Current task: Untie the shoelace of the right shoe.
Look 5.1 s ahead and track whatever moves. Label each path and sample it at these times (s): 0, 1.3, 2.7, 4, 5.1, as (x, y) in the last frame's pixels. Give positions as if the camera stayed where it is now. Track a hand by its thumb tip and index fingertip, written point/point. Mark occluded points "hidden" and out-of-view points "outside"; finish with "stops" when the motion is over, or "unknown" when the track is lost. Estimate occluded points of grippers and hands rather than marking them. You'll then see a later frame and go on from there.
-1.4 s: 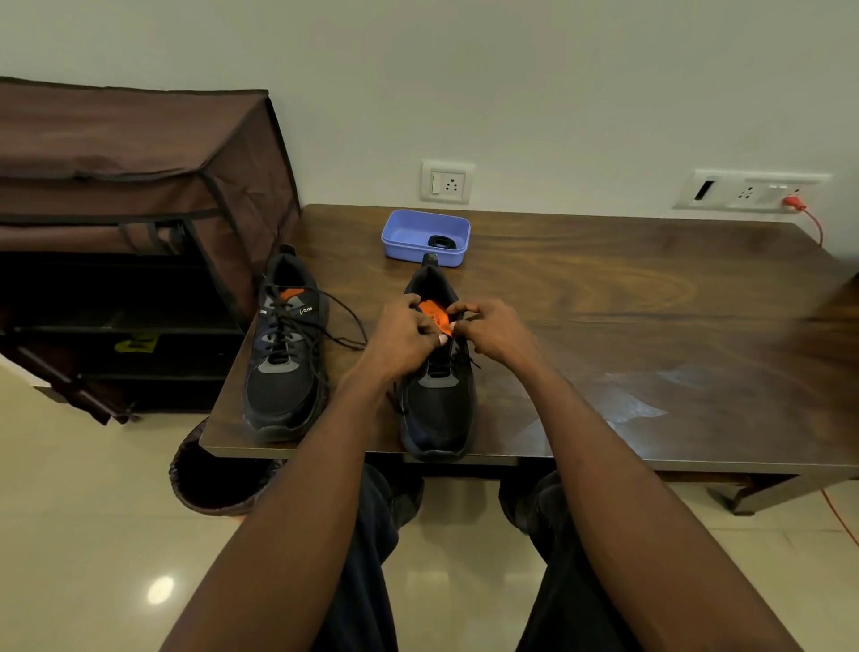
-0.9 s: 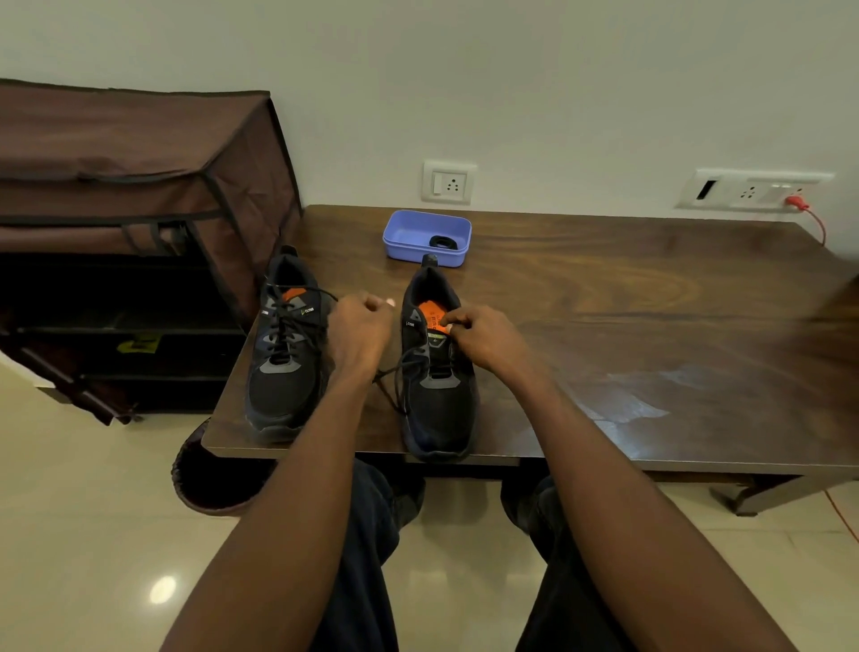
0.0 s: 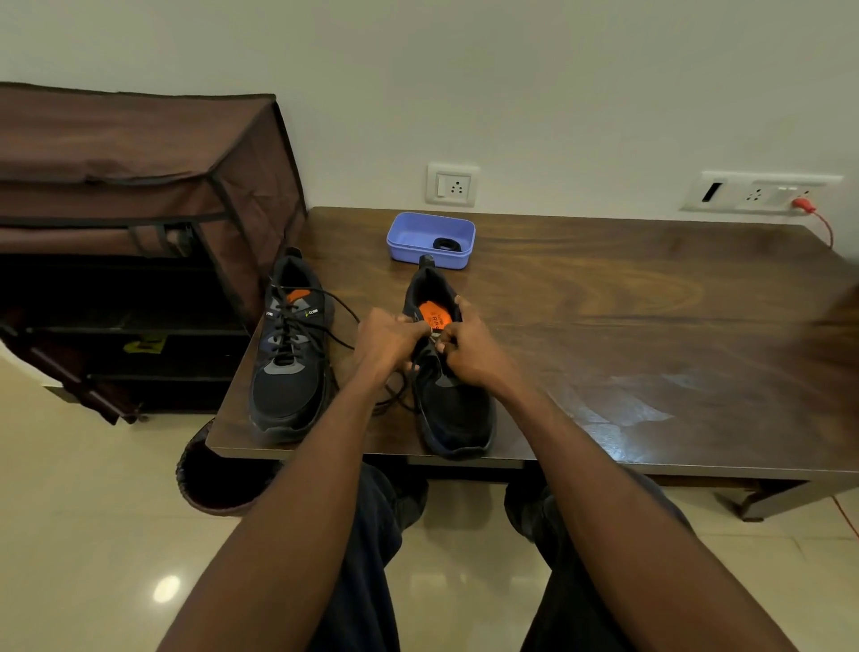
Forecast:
black shoelace: (424, 358) (451, 353) (461, 356) (476, 358) (464, 358)
left hand: (430, 328)/(420, 340) (427, 322)/(423, 338) (424, 322)/(420, 334) (462, 354)/(463, 341) (451, 356)/(453, 349)
right hand: (439, 347)/(439, 348) (480, 320)/(476, 294) (483, 319)/(471, 318) (470, 335)/(487, 324) (461, 332)/(468, 338)

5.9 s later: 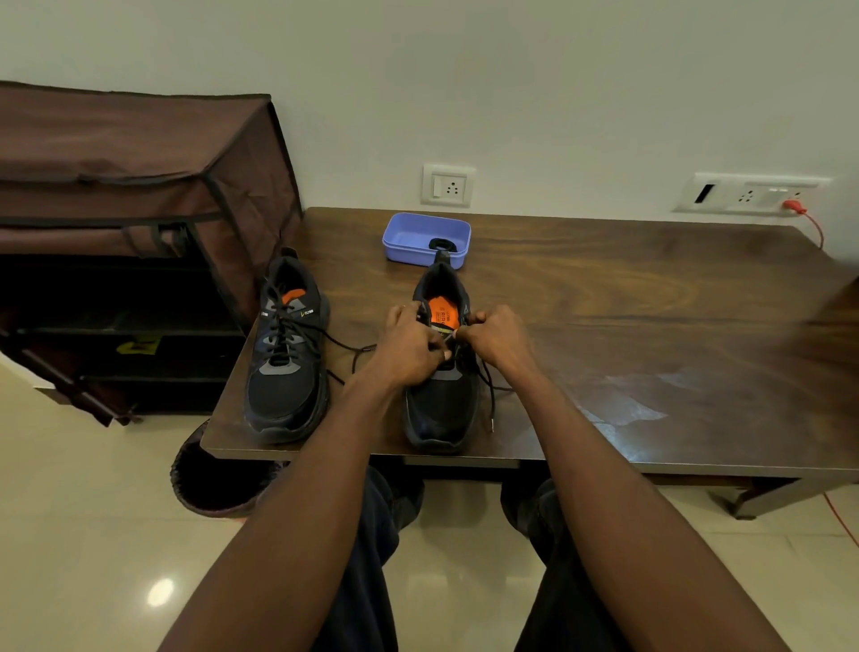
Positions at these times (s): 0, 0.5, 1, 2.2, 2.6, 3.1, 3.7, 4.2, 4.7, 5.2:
black shoelace: (456, 358) (416, 355) (445, 353) (426, 347) (423, 358) (394, 344) (414, 358) (426, 364) (454, 358) (435, 361)
left hand: (446, 352)/(444, 349) (364, 320)/(352, 314) (428, 319)/(427, 323) (387, 293)/(395, 302) (387, 303)/(377, 275) (436, 337)/(439, 347) (407, 314)/(406, 318) (442, 332)/(431, 342) stops
right hand: (457, 332)/(460, 340) (461, 332)/(467, 341) (461, 331)/(466, 342) (461, 325)/(468, 334) (463, 326)/(467, 334) (463, 328)/(467, 339) (463, 333)/(465, 336) (453, 354)/(450, 366) (500, 344)/(491, 343) (462, 344)/(459, 356)

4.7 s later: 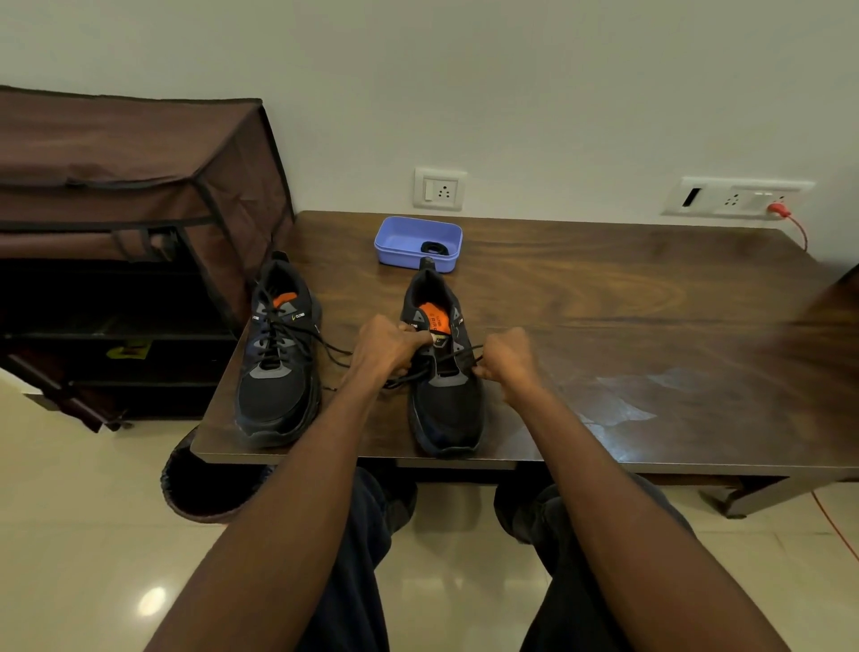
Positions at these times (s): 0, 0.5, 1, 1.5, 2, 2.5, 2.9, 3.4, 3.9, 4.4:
black shoelace: (446, 360) (426, 363) (455, 362) (432, 363) (461, 358) (460, 363) (430, 364) (510, 381) (454, 361) (461, 355)
right hand: (490, 346)/(482, 345) (453, 346)/(451, 359) (491, 333)/(485, 329) (450, 353)/(446, 361) (505, 329)/(499, 312) (491, 325)/(485, 329) (440, 357)/(438, 357) (588, 323)/(589, 329) (441, 367)/(435, 359) (465, 354)/(460, 364)

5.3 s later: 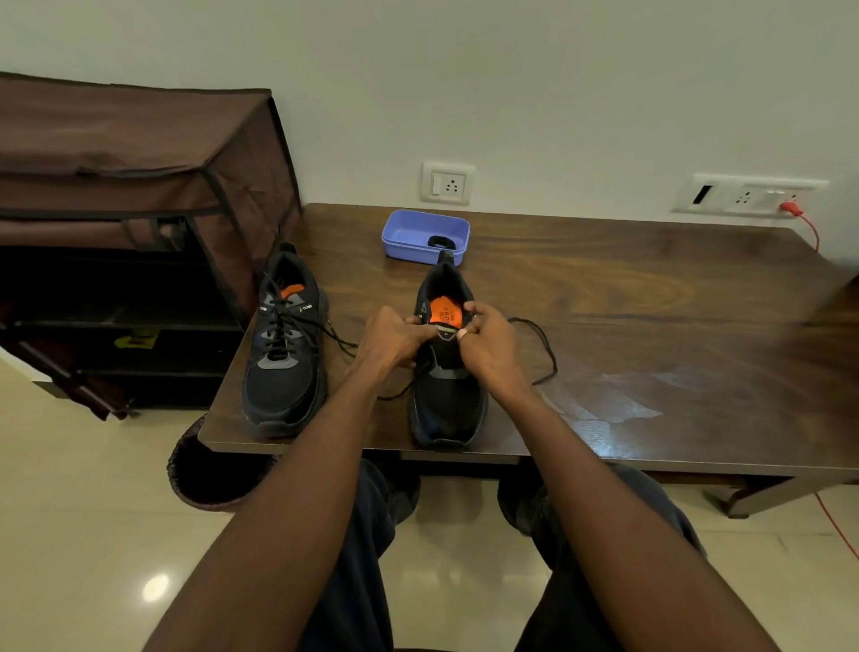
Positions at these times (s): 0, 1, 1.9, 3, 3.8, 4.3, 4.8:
black shoelace: (462, 348) (492, 350) (507, 367) (523, 364) (518, 385) (501, 382) (411, 336)
left hand: (433, 328)/(426, 334) (433, 326)/(424, 336) (432, 329)/(423, 337) (432, 328)/(422, 338) (428, 329)/(415, 323) (462, 368)/(461, 370) (304, 289)/(311, 283)
right hand: (467, 339)/(459, 324) (530, 332)/(521, 331) (549, 322)/(553, 311) (443, 361)/(439, 355) (480, 374)/(486, 395) (444, 330)/(466, 340) (449, 332)/(470, 336)

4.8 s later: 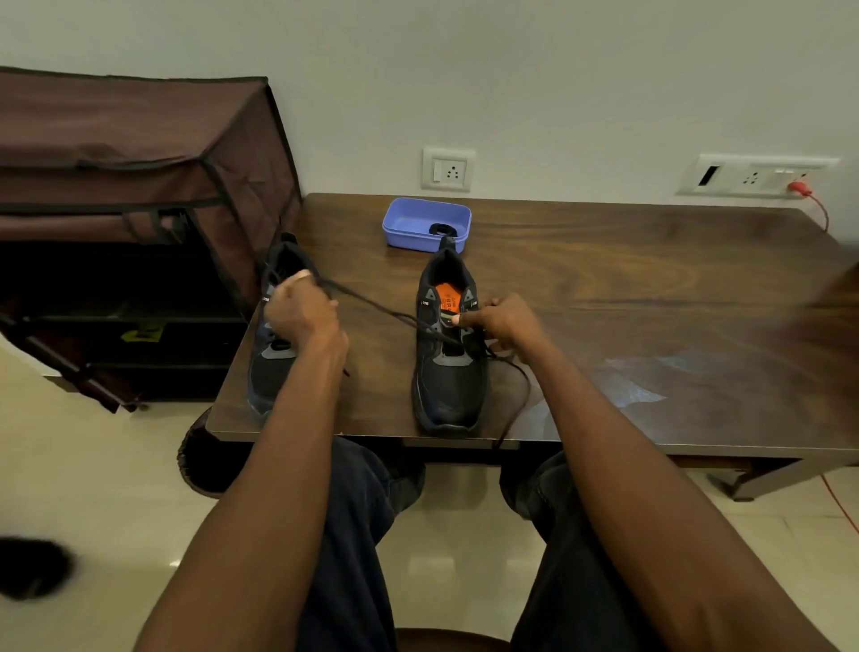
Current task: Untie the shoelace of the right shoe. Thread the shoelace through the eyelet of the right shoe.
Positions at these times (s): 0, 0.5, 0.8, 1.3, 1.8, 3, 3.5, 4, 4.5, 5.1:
black sneaker with orange tongue: (450, 347) (449, 346) (449, 347) (448, 346) (448, 346) (434, 349) (408, 348) (408, 348) (408, 348) (439, 334)
black shoelace: (413, 323) (472, 364) (471, 355) (463, 356) (464, 355) (352, 293) (92, 305) (112, 441) hidden hidden
left hand: (306, 278)/(312, 272) (458, 352)/(457, 352) (434, 313)/(431, 330) (424, 299)/(420, 318) (446, 327)/(442, 337) (341, 291)/(346, 295) (65, 285)/(79, 294) (100, 415)/(118, 421) (276, 300)/(291, 303) (449, 258)/(443, 264)
right hand: (451, 318)/(472, 322) (453, 317)/(470, 319) (453, 317)/(470, 321) (453, 318)/(468, 322) (455, 316)/(470, 319) (409, 305)/(414, 317) (133, 286)/(131, 290) (227, 345)/(209, 343) (338, 297)/(323, 309) (462, 209)/(462, 214)

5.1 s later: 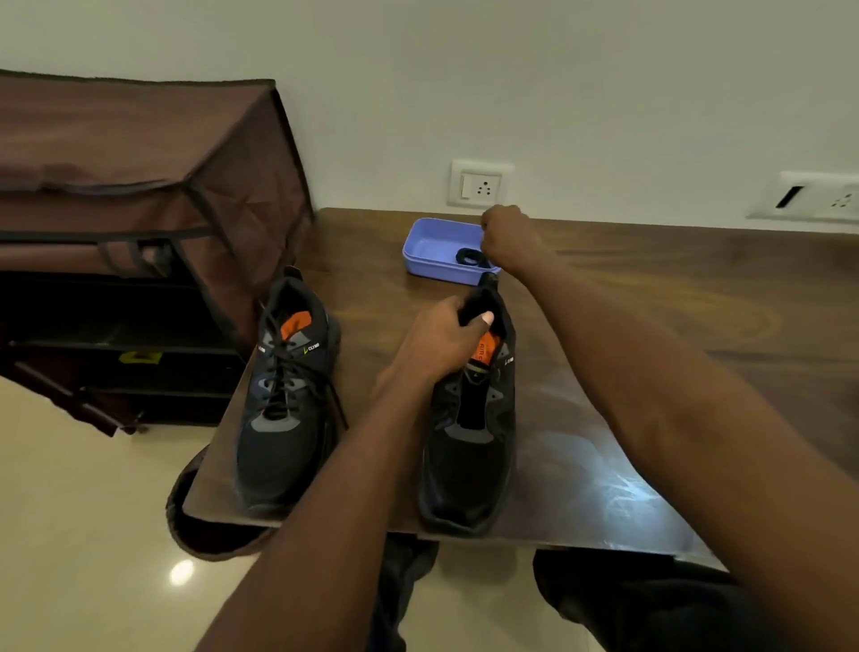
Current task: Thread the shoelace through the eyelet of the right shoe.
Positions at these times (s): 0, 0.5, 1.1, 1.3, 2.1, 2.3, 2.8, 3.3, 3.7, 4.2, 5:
black shoelace: (471, 257) (464, 260) (486, 258) (494, 257) (468, 506) (476, 537) (505, 504) (507, 454) (504, 458) (498, 402) (510, 427)
blue plastic container: (451, 251) (451, 251) (482, 261) (480, 262) (492, 282) stops
left hand: (486, 309)/(476, 312) (479, 305)/(459, 309) (473, 314)/(453, 325) (471, 308)/(455, 321) (482, 443)/(478, 456) (466, 494)/(477, 479) (485, 435)/(492, 437) (449, 406)/(466, 402) (424, 426)/(434, 442) (417, 408)/(417, 425) (479, 405)/(480, 416)
right hand: (499, 240)/(499, 247) (459, 262)/(473, 261) (501, 272)/(512, 277) (509, 253)/(512, 255) (481, 488)/(476, 492) (489, 505)/(482, 498) (502, 438)/(517, 434) (513, 431)/(521, 434) (587, 450)/(595, 440) (659, 353)/(654, 388) (481, 440)/(477, 415)

